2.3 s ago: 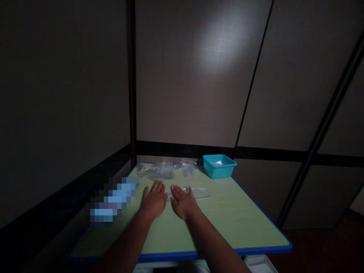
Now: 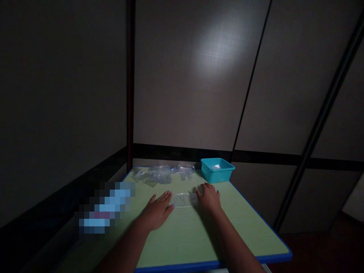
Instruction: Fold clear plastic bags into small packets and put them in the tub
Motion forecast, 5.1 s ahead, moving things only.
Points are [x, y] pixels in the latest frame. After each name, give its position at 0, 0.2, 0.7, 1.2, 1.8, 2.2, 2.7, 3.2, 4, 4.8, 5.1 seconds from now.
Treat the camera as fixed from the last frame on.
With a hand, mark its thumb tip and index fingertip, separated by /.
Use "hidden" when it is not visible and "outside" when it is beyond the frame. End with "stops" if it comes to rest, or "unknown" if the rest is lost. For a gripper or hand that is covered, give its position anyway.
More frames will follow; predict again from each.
clear plastic bag: [183, 199] [183, 199] [183, 199] [183, 199] [183, 199] [192, 198] [193, 197] [192, 199] [190, 198] [193, 196] [193, 195]
left hand: [174, 206]/[173, 195] [177, 209]/[178, 194] [172, 194]/[171, 184] [176, 201]/[177, 185] [178, 213]/[185, 200] unknown
right hand: [197, 190]/[200, 187] [204, 189]/[207, 189] [207, 191]/[210, 192] [204, 191]/[208, 192] [205, 193]/[208, 193] [206, 195]/[208, 198] [210, 194]/[211, 196] [208, 195]/[210, 194] [211, 193]/[211, 190] [211, 192]/[210, 189] [209, 188]/[209, 185]

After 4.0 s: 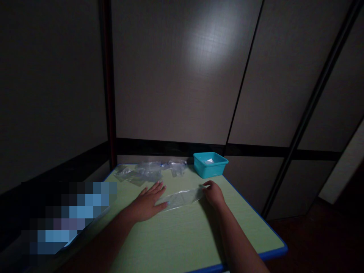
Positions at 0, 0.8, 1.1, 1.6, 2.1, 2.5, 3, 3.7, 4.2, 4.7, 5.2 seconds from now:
clear plastic bag: [181, 199] [185, 196] [186, 195] [186, 194] [187, 193] [186, 192] [185, 191] [182, 187] [175, 191] [169, 192] [163, 200]
right hand: [204, 189]/[204, 186] [204, 188]/[203, 184] [203, 184]/[202, 180] [203, 182]/[204, 178] [200, 178]/[203, 175] [195, 178]/[194, 174] [187, 184]/[184, 188] [186, 183]/[180, 184] [178, 196]/[176, 185] [177, 198]/[175, 184] [175, 203]/[170, 188]

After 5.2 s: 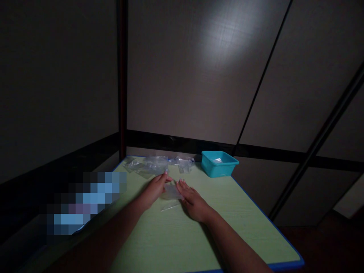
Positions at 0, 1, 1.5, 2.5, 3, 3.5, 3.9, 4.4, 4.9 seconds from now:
clear plastic bag: [171, 195] [170, 200] [168, 201] [178, 197] stops
left hand: [169, 172]/[172, 180] [171, 194]/[170, 187] [164, 192]/[167, 187] [176, 203]/[181, 188] [175, 205]/[181, 190] [175, 205]/[181, 190] [176, 199]/[179, 186] [179, 205]/[182, 190] [178, 210]/[185, 198]

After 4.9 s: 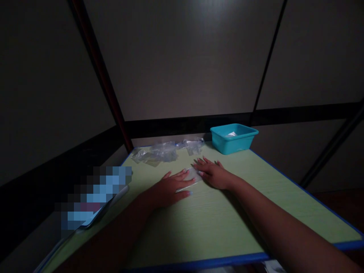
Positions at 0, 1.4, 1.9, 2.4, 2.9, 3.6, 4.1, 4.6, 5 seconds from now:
clear plastic bag: [192, 177] [194, 175] [194, 175] [192, 177] [188, 175] [192, 170] [190, 172] [191, 169] [196, 173]
left hand: [189, 194]/[196, 181] [185, 186]/[193, 174] [192, 194]/[200, 180] [192, 192]/[194, 171] [190, 188]/[189, 165] [182, 179]/[188, 169] [184, 179]/[190, 170] [181, 171]/[183, 161] [183, 172]/[184, 164]
right hand: [201, 173]/[192, 164] [202, 164]/[197, 159] [215, 152]/[210, 153] [209, 153]/[202, 158] [206, 153]/[198, 163] [202, 171]/[196, 163] [198, 172]/[194, 172] [204, 160]/[205, 166] [205, 157]/[207, 165]

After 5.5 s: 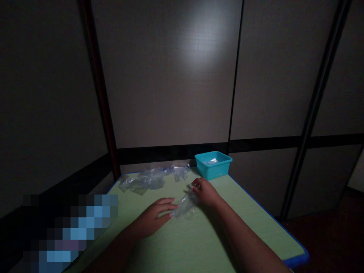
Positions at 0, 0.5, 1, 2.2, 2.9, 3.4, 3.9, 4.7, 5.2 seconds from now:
clear plastic bag: [185, 205] [183, 208] [182, 207] [181, 208] [179, 210] [179, 208] [179, 209] [187, 206] [188, 204]
left hand: [171, 215]/[178, 208] [172, 218]/[178, 208] [173, 219]/[179, 208] [173, 219]/[178, 211] [173, 217]/[177, 218] [172, 213]/[176, 216] [174, 216]/[177, 219] [176, 227]/[183, 210] [183, 230]/[190, 210]
right hand: [192, 188]/[192, 185] [195, 214]/[186, 202] [191, 204]/[189, 205] [189, 207]/[189, 205] [185, 220]/[186, 208] [188, 207]/[188, 206] [187, 212]/[189, 208] [196, 187]/[197, 186] [195, 188]/[200, 191]

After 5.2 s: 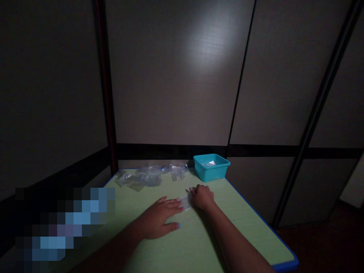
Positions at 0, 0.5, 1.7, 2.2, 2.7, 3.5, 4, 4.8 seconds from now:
left hand: [178, 228]/[185, 209] [178, 230]/[187, 206] [178, 220]/[187, 205] [178, 219]/[186, 206] [178, 219]/[185, 209] [175, 221]/[184, 209] stops
right hand: [191, 189]/[196, 191] [191, 190]/[194, 188] [190, 190]/[194, 189] [199, 185]/[198, 188] [198, 188]/[200, 197] [194, 196]/[199, 200] [190, 193]/[193, 193] [184, 193]/[187, 197]

